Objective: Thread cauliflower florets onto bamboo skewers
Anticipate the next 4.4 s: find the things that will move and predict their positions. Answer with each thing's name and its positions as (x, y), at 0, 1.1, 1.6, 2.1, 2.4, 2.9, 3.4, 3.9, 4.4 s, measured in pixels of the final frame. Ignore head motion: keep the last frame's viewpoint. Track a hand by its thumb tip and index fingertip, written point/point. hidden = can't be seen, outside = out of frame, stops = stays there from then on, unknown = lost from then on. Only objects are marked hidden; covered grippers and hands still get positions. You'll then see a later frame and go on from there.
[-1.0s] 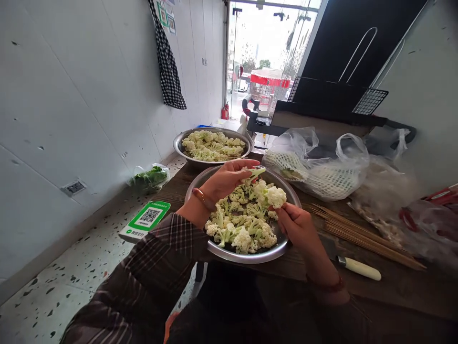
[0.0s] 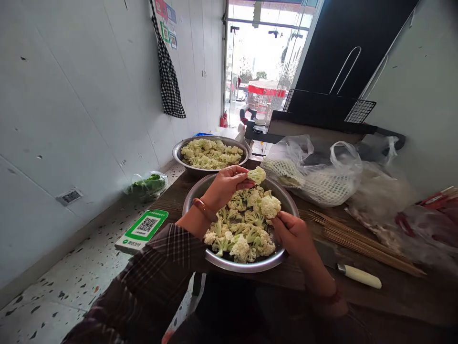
long-stemmed cauliflower floret: (257, 175) (257, 173) (258, 170) (259, 171) (260, 174) (262, 177) (272, 188) (269, 186) (267, 189)
left hand: (252, 173)/(247, 174) (249, 171)/(247, 172) (251, 172)/(247, 173) (252, 173)/(247, 174) (252, 175)/(248, 176) (254, 180)/(251, 181) (261, 189)/(259, 190) (267, 184)/(258, 197) (265, 189)/(254, 197)
right hand: (270, 217)/(275, 232) (272, 218)/(280, 235) (273, 216)/(281, 234) (275, 217)/(283, 235) (275, 218)/(283, 236) (275, 218)/(284, 237) (276, 217)/(283, 235) (273, 217)/(280, 234) (271, 218)/(276, 233)

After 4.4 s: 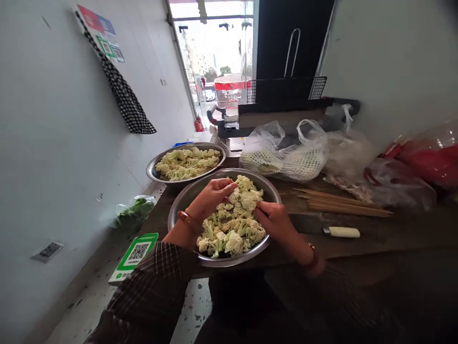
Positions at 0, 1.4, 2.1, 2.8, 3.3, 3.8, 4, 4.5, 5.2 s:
bamboo skewer with cauliflower: (249, 198) (251, 183) (251, 188) (251, 189) (255, 192) (250, 200) (248, 203) (248, 199) (262, 184)
long-stemmed cauliflower floret: (243, 183) (246, 173) (246, 176) (247, 176) (251, 175) (245, 189) (238, 190) (243, 184) (260, 171)
left hand: (240, 184)/(234, 194) (244, 184)/(246, 176) (250, 181)/(243, 183) (249, 187)/(241, 188) (254, 187)/(248, 187) (232, 187)/(233, 190) (233, 187)/(230, 193) (238, 186)/(235, 191) (210, 163)/(211, 167)
right hand: (254, 208)/(261, 221) (255, 199)/(249, 204) (252, 204)/(244, 209) (254, 205)/(246, 212) (256, 205)/(256, 220) unknown

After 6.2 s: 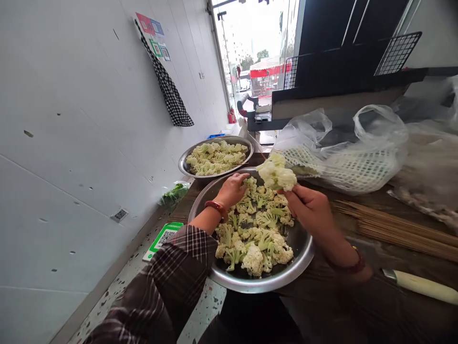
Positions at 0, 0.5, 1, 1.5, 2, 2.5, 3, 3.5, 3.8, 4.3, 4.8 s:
bamboo skewer with cauliflower: (280, 176) (294, 171) (290, 173) (271, 190) (271, 195) (271, 190) (270, 192) stops
long-stemmed cauliflower floret: (276, 161) (288, 159) (286, 161) (265, 176) (264, 179) stops
small cauliflower floret: hidden (249, 183) (242, 175) (241, 174) (240, 175) (236, 172) stops
left hand: (245, 186)/(252, 175) (242, 182)/(244, 181) (242, 170)/(238, 169) (242, 165)/(243, 165) (242, 169)/(241, 173) (245, 176)/(241, 168) (241, 174)/(235, 168) stops
right hand: (285, 189)/(283, 201) (295, 185)/(287, 190) (292, 188)/(284, 195) (277, 201)/(288, 217) (280, 207)/(295, 223) (280, 203)/(290, 218) stops

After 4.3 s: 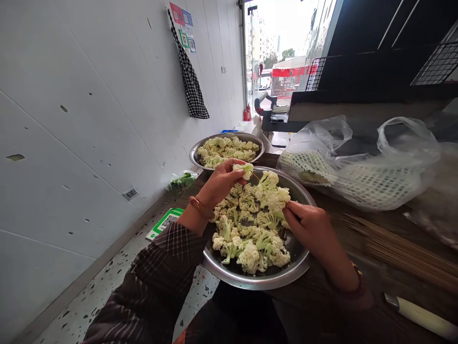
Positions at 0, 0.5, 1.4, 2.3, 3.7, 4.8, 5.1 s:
bamboo skewer with cauliflower: (273, 195) (273, 196) (273, 195) (275, 193) (287, 184) (288, 191) (290, 193)
long-stemmed cauliflower floret: (269, 180) (269, 181) (269, 180) (271, 177) (287, 168) stops
small cauliflower floret: (244, 170) (242, 172) (244, 172) (251, 173) (275, 163) (269, 171) (274, 171)
left hand: (248, 172)/(245, 167) (248, 171)/(242, 168) (250, 173)/(243, 171) (254, 172)/(252, 167) (292, 167)/(277, 167) (292, 188)/(286, 179) (301, 191)/(293, 184)
right hand: (284, 209)/(290, 223) (284, 209)/(290, 224) (284, 210)/(289, 226) (285, 207)/(293, 225) (292, 204)/(288, 216) (296, 207)/(299, 224) (298, 209)/(305, 226)

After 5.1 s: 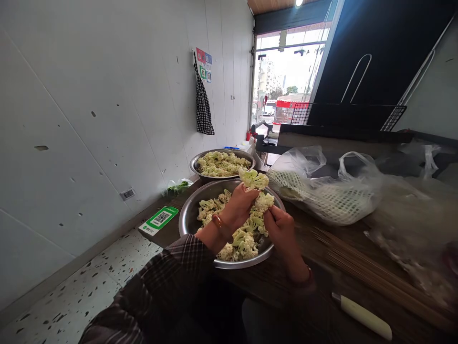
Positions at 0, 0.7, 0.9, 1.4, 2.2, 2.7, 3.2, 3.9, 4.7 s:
bamboo skewer with cauliflower: (262, 198) (259, 197) (258, 198) (258, 199) (260, 197) (259, 197) (263, 198) (273, 190) (271, 192)
long-stemmed cauliflower floret: (262, 181) (258, 181) (257, 181) (259, 183) (260, 184) (260, 184) (263, 185) (275, 181) (273, 182)
small cauliflower floret: (249, 178) (244, 176) (244, 177) (245, 178) (244, 175) (246, 175) (249, 179) (262, 174) (259, 176)
left hand: (266, 194)/(262, 189) (257, 181)/(244, 178) (255, 182)/(244, 178) (257, 183)/(247, 178) (253, 171)/(245, 169) (252, 176)/(244, 175) (257, 179)/(249, 179) (239, 177)/(235, 179) (239, 213)/(240, 214)
right hand: (266, 210)/(270, 224) (262, 210)/(267, 225) (262, 210)/(267, 226) (262, 212)/(268, 227) (262, 210)/(268, 225) (263, 210)/(267, 225) (264, 209)/(269, 227) (273, 205)/(269, 212) (271, 205)/(266, 211)

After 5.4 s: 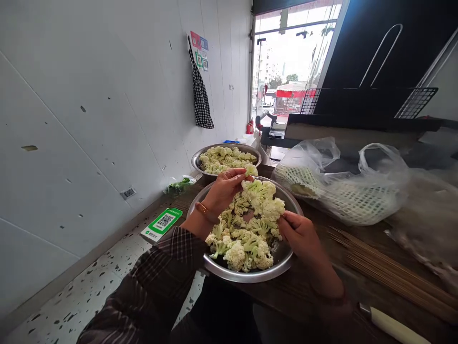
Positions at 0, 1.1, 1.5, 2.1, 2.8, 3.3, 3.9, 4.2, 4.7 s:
bamboo skewer with cauliflower: (268, 204) (269, 204) (271, 205) (272, 205) (272, 202) (268, 206) (264, 202) (257, 199) (259, 199)
pale green cauliflower floret: (250, 171) (247, 169) (247, 169) (250, 169) (256, 178) (252, 180) (250, 179) stops
left hand: (250, 174)/(248, 172) (245, 173)/(241, 171) (245, 175)/(241, 174) (247, 177)/(244, 175) (245, 169)/(250, 177) (251, 179)/(250, 185) (250, 177)/(248, 181) (245, 174)/(242, 178) (247, 176)/(244, 180)
right hand: (277, 217)/(285, 235) (277, 217)/(287, 236) (277, 218)/(287, 235) (279, 218)/(290, 237) (279, 217)/(287, 236) (276, 219)/(285, 237) (273, 217)/(280, 236) (270, 218)/(262, 217) (272, 218)/(265, 217)

